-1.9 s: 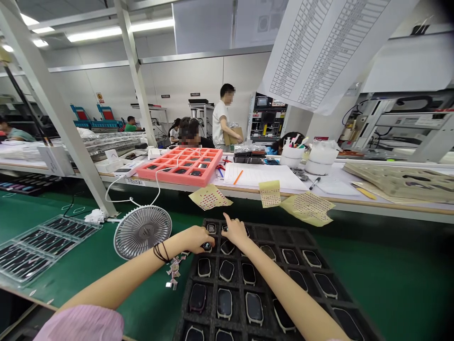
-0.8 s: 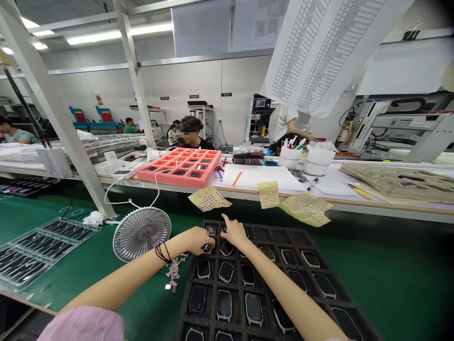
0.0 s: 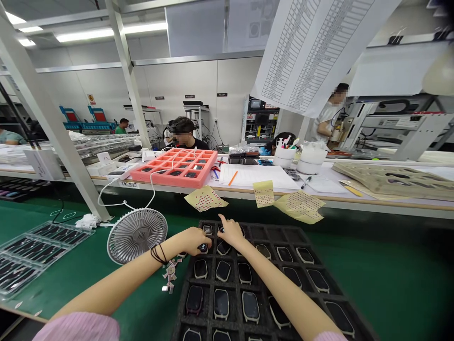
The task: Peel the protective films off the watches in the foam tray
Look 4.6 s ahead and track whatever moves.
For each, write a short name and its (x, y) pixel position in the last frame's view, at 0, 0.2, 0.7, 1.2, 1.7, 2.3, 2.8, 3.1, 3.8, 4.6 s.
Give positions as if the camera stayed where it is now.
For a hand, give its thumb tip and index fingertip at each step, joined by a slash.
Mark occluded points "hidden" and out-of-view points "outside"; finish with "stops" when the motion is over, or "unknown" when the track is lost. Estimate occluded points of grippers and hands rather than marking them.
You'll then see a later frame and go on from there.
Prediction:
left hand: (199, 251)/(208, 248) (200, 251)/(208, 248) (200, 250)/(211, 243) (220, 253)/(230, 248) stops
right hand: (220, 232)/(219, 215) (220, 232)/(221, 215) (226, 227)/(227, 209) (305, 249)/(303, 236) (301, 253)/(301, 240) (299, 251)/(302, 242) (300, 250)/(303, 240) stops

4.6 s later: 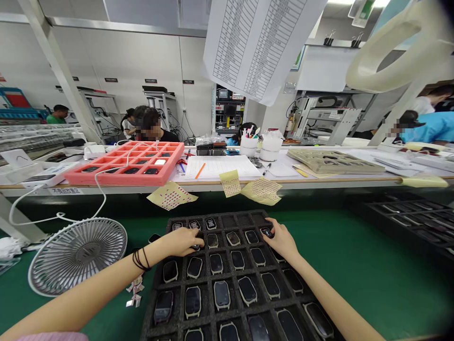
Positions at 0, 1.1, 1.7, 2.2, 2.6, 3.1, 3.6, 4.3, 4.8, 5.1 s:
left hand: (193, 250)/(202, 246) (212, 242)/(220, 241) (210, 248)/(218, 244) stops
right hand: (265, 234)/(265, 220) (251, 236)/(247, 214) (249, 238)/(247, 218) (249, 237)/(249, 219) (249, 237)/(249, 220) (249, 237)/(248, 222) stops

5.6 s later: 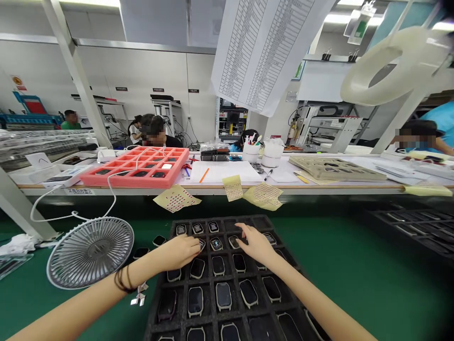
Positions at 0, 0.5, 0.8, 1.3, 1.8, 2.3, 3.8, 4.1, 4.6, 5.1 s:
left hand: (196, 254)/(197, 257) (164, 281)/(181, 271) (163, 280)/(180, 270) (162, 280)/(181, 269) (162, 280)/(180, 269) (163, 280)/(180, 270) (166, 283)/(180, 272) (167, 283)/(181, 271) (191, 276)/(203, 265) (193, 279)/(204, 273)
right hand: (240, 239)/(236, 226) (233, 243)/(230, 228) (233, 243)/(231, 231) (233, 243)/(231, 232) (233, 244)/(231, 233) (233, 243)/(231, 232) (233, 244)/(231, 232) (234, 244)/(232, 225) (280, 252)/(278, 239) (279, 258)/(274, 242)

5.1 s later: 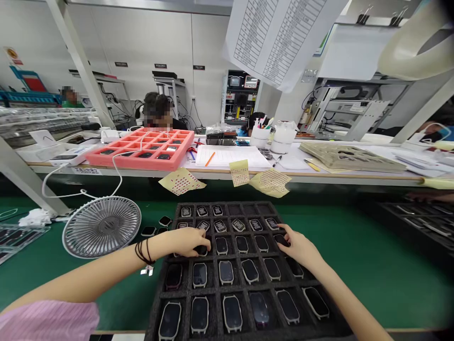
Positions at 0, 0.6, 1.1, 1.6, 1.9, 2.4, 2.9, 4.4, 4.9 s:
left hand: (197, 256)/(207, 251) (197, 257)/(209, 252) (197, 256)/(208, 252) (197, 255)/(208, 252) (197, 255)/(209, 252) (195, 251)/(207, 250) (193, 247)/(207, 249) (169, 254)/(185, 248) (170, 255)/(186, 246)
right hand: (280, 242)/(277, 227) (278, 242)/(277, 228) (278, 241)/(277, 228) (278, 241)/(276, 227) (277, 241)/(276, 226) (277, 240)/(276, 225) (277, 239)/(277, 224) (259, 240)/(257, 226) (262, 246)/(257, 227)

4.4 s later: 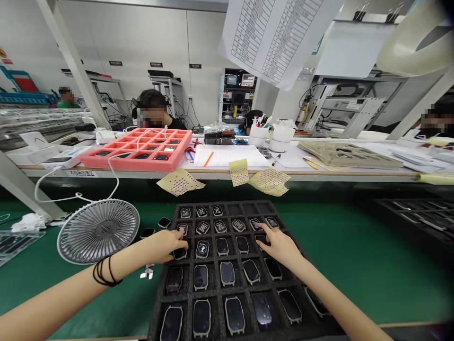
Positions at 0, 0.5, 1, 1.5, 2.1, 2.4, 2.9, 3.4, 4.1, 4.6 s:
left hand: (169, 256)/(185, 250) (170, 257)/(187, 248) (170, 256)/(187, 248) (169, 258)/(186, 249) (170, 259)/(185, 249) (170, 259)/(185, 249) (171, 259)/(185, 249) (169, 258)/(185, 249) (198, 247)/(203, 245) (217, 250)/(227, 247)
right hand: (260, 240)/(257, 225) (263, 245)/(257, 226) (263, 246)/(259, 227) (263, 245)/(258, 228) (263, 244)/(259, 227) (262, 243)/(260, 230) (262, 243)/(259, 228) (263, 245)/(263, 238) (252, 236)/(246, 223) (241, 247)/(237, 232)

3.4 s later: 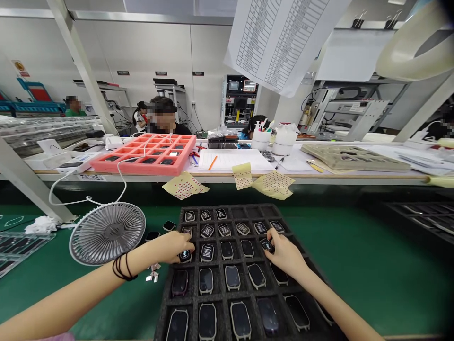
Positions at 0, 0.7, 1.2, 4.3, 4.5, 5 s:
left hand: (175, 261)/(190, 252) (203, 250)/(208, 248) (222, 254)/(231, 251) (227, 264)/(229, 261) stops
right hand: (268, 249)/(268, 242) (257, 240)/(251, 226) (245, 251)/(242, 235) unknown

